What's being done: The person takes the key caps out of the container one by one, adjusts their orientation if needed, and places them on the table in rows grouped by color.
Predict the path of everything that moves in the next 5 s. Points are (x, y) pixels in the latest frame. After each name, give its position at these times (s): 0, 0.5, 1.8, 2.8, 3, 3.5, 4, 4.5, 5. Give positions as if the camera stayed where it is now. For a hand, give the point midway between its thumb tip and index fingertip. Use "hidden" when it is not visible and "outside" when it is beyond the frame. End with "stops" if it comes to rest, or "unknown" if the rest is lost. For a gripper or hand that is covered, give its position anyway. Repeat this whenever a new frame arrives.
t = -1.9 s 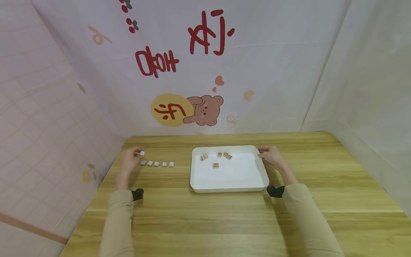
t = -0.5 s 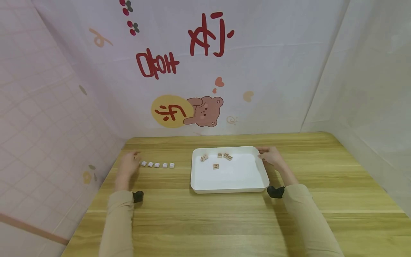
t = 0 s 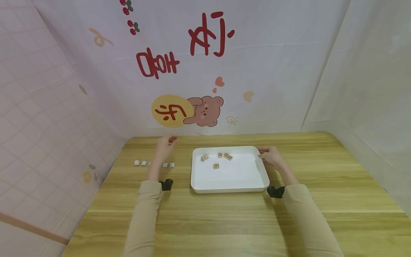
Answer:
tan key cap: (216, 166) (216, 166) (217, 165) (174, 159) (171, 166) (171, 172) stops
left hand: (178, 138) (218, 148) (218, 165) (176, 161) (171, 168) (170, 174) (170, 172) (207, 148) (222, 152)

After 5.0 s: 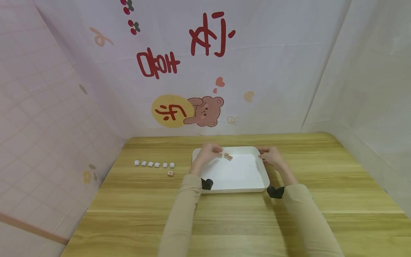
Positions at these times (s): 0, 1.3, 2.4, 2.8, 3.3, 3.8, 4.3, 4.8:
tan key cap: (220, 156) (222, 153) (165, 164) (163, 172) stops
left hand: (222, 153) (221, 154) (165, 165) (162, 174) (162, 174) (190, 150) (228, 153) (228, 158)

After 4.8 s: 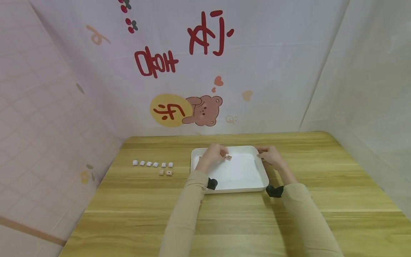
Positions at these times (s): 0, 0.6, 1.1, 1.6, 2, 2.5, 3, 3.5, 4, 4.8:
tan key cap: (225, 156) (225, 156) (226, 149) (212, 148) (183, 152) (157, 163) (154, 170) stops
left hand: (227, 157) (227, 159) (227, 151) (214, 150) (184, 153) (156, 165) (153, 173) (152, 174) (154, 167) (208, 152)

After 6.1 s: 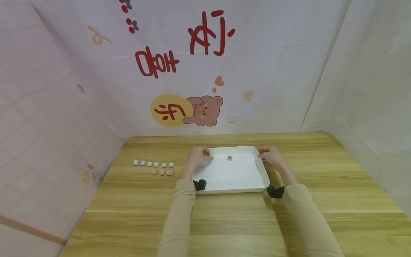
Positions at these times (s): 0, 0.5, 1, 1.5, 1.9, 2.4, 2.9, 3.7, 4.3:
tan key cap: (211, 156) (211, 152) (202, 150) (172, 152) (152, 160) (143, 170) stops
left hand: (212, 157) (213, 155) (206, 152) (178, 154) (156, 161) (145, 172) (147, 172) (186, 148) (230, 155)

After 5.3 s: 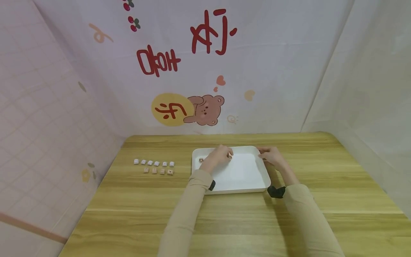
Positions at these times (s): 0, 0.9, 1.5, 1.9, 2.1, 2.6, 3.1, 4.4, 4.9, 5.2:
tan key cap: (229, 156) (221, 151) (186, 149) (155, 156) (142, 163) (140, 169) hidden (140, 169) stops
tan key cap: (201, 160) (201, 160) (201, 160) (201, 160) (201, 160) (201, 160) (201, 160) hidden (202, 154) (196, 150)
left hand: (233, 158) (224, 154) (188, 150) (156, 157) (141, 165) (139, 169) (140, 159) (204, 161) (203, 155) (200, 151)

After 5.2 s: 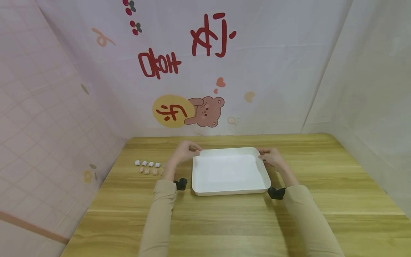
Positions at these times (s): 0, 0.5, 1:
tan key cap: (197, 151) (176, 146) (135, 160)
left hand: (200, 152) (177, 146) (136, 161)

